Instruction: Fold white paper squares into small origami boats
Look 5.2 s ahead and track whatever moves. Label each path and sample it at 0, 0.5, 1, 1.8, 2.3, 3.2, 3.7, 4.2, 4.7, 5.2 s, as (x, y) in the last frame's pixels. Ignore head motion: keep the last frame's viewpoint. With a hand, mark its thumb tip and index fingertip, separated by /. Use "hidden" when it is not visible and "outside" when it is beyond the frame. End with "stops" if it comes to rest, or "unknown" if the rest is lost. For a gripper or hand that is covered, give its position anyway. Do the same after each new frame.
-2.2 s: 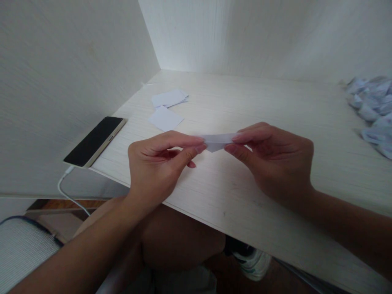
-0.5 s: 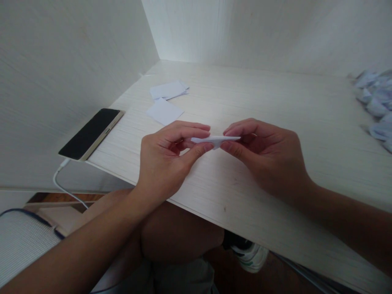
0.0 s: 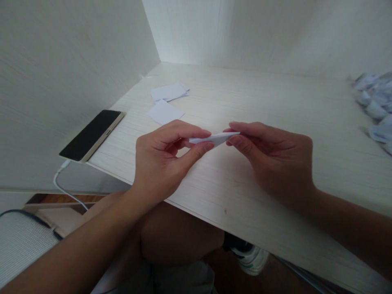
folded white paper: (216, 139) (214, 143) (209, 145) (205, 149) (214, 150) (213, 144) (215, 146) (219, 153) (217, 148) (220, 143)
left hand: (215, 142)/(214, 137) (213, 143)/(209, 134) (219, 145)/(221, 144) (218, 148)/(215, 151) (211, 148)/(205, 154) (205, 144)/(200, 136) (206, 146)/(201, 138) (219, 154)/(219, 141) (221, 142)/(211, 136) (204, 131)/(205, 137)
right hand: (228, 137)/(224, 129) (223, 139)/(219, 142) (220, 141)/(218, 142) (220, 146)/(216, 151) (224, 142)/(220, 148) (222, 138)/(222, 141) (223, 140)/(227, 137) (219, 153)/(220, 150) (211, 159)/(213, 149) (217, 145)/(217, 145)

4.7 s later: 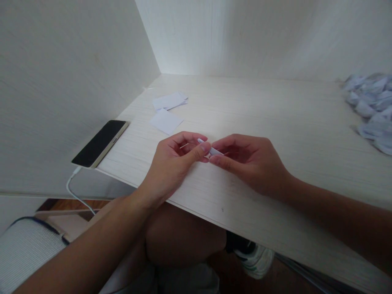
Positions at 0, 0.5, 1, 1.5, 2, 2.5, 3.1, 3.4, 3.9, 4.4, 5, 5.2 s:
folded white paper: (212, 150) (214, 146) (213, 152) (219, 153) (220, 157) (222, 157) (217, 148) (210, 144) (208, 143) (209, 144) (213, 151) (216, 149)
left hand: (215, 145)/(207, 140) (200, 136)/(202, 141) (206, 151)/(208, 158) (210, 164)/(213, 161) (207, 168)/(203, 165) (207, 168)/(208, 167) (205, 160)/(200, 154) (199, 155)/(195, 149) (201, 152)/(197, 150) (206, 149)/(201, 146) (215, 150)/(204, 131) (215, 152)/(212, 131)
right hand: (206, 160)/(209, 152) (211, 148)/(213, 148) (212, 151)/(210, 154) (213, 154)/(215, 161) (208, 170)/(210, 160) (210, 166)/(212, 158) (211, 157)/(215, 150) (213, 145)/(217, 147) (213, 145)/(215, 150) (210, 149)/(214, 156) (214, 154)/(212, 142) (215, 150)/(216, 140)

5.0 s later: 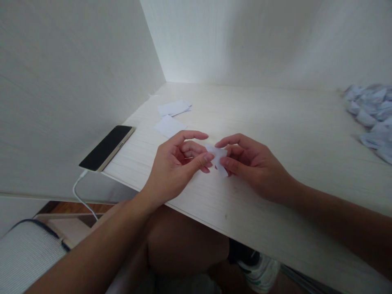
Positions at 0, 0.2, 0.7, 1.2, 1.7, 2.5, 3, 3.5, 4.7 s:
folded white paper: (217, 158) (220, 156) (220, 156) (218, 157) (220, 156) (223, 146) (245, 146) (249, 146) (239, 130)
left hand: (219, 157)/(208, 138) (219, 158)/(216, 138) (218, 157)/(218, 138) (218, 156)/(216, 138) (219, 153)/(212, 140) (218, 150)/(210, 149) (238, 159)/(237, 152) (240, 161)/(241, 154) (226, 143)/(230, 138)
right hand: (218, 160)/(215, 149) (219, 156)/(219, 147) (220, 157)/(219, 146) (219, 158)/(218, 148) (224, 148)/(220, 147) (224, 154)/(220, 137) (235, 148)/(236, 132) (236, 142)/(244, 118) (245, 130)/(243, 127)

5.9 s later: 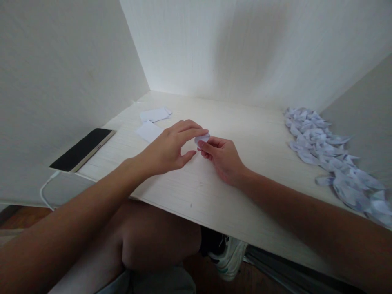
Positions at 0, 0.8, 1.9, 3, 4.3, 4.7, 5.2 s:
folded white paper: (203, 140) (196, 150) (190, 149) (190, 151) (184, 145) (186, 146) (189, 148)
left hand: (194, 150)/(211, 135) (198, 158)/(204, 145) (202, 156)/(201, 143) (199, 152)/(202, 147) (192, 150)/(192, 137) (193, 150)/(193, 139) (192, 150)/(191, 146)
right hand: (194, 142)/(199, 146) (189, 149)/(200, 148) (196, 143)/(201, 147) (190, 155)/(193, 152) (188, 150)/(196, 145) (190, 148)/(196, 145) (191, 148)/(197, 146)

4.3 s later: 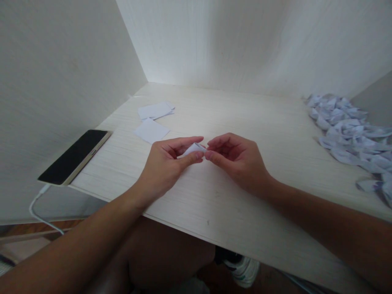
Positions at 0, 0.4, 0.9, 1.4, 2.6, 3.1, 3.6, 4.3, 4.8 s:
folded white paper: (195, 149) (198, 150) (202, 153) (204, 156) (206, 160) (206, 158) (205, 157) (205, 154) (204, 142)
left hand: (205, 155)/(203, 138) (207, 155)/(205, 141) (206, 156)/(204, 151) (203, 159)/(201, 157) (209, 159)/(200, 150) (208, 157)/(198, 148) (208, 161)/(204, 147) (218, 162)/(209, 140) (212, 149)/(198, 132)
right hand: (202, 156)/(209, 149) (203, 152)/(210, 148) (205, 153)/(211, 150) (211, 152)/(209, 156) (208, 152)/(213, 151) (206, 152)/(214, 145) (205, 153)/(213, 146) (208, 149)/(217, 143) (210, 148)/(218, 138)

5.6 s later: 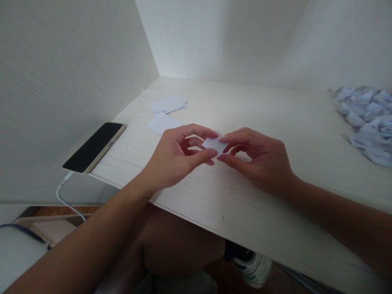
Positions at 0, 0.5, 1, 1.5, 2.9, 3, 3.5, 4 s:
left hand: (220, 153)/(218, 139) (220, 157)/(223, 138) (219, 155)/(222, 140) (218, 151)/(223, 144) (221, 147)/(213, 139) (218, 145)/(213, 137) (219, 144)/(215, 143) (223, 143)/(216, 139)
right hand: (219, 157)/(219, 144) (222, 157)/(222, 145) (223, 153)/(222, 149) (227, 147)/(226, 146) (227, 149)/(230, 151) (227, 148)/(231, 149) (225, 146)/(232, 148) (225, 145)/(232, 142)

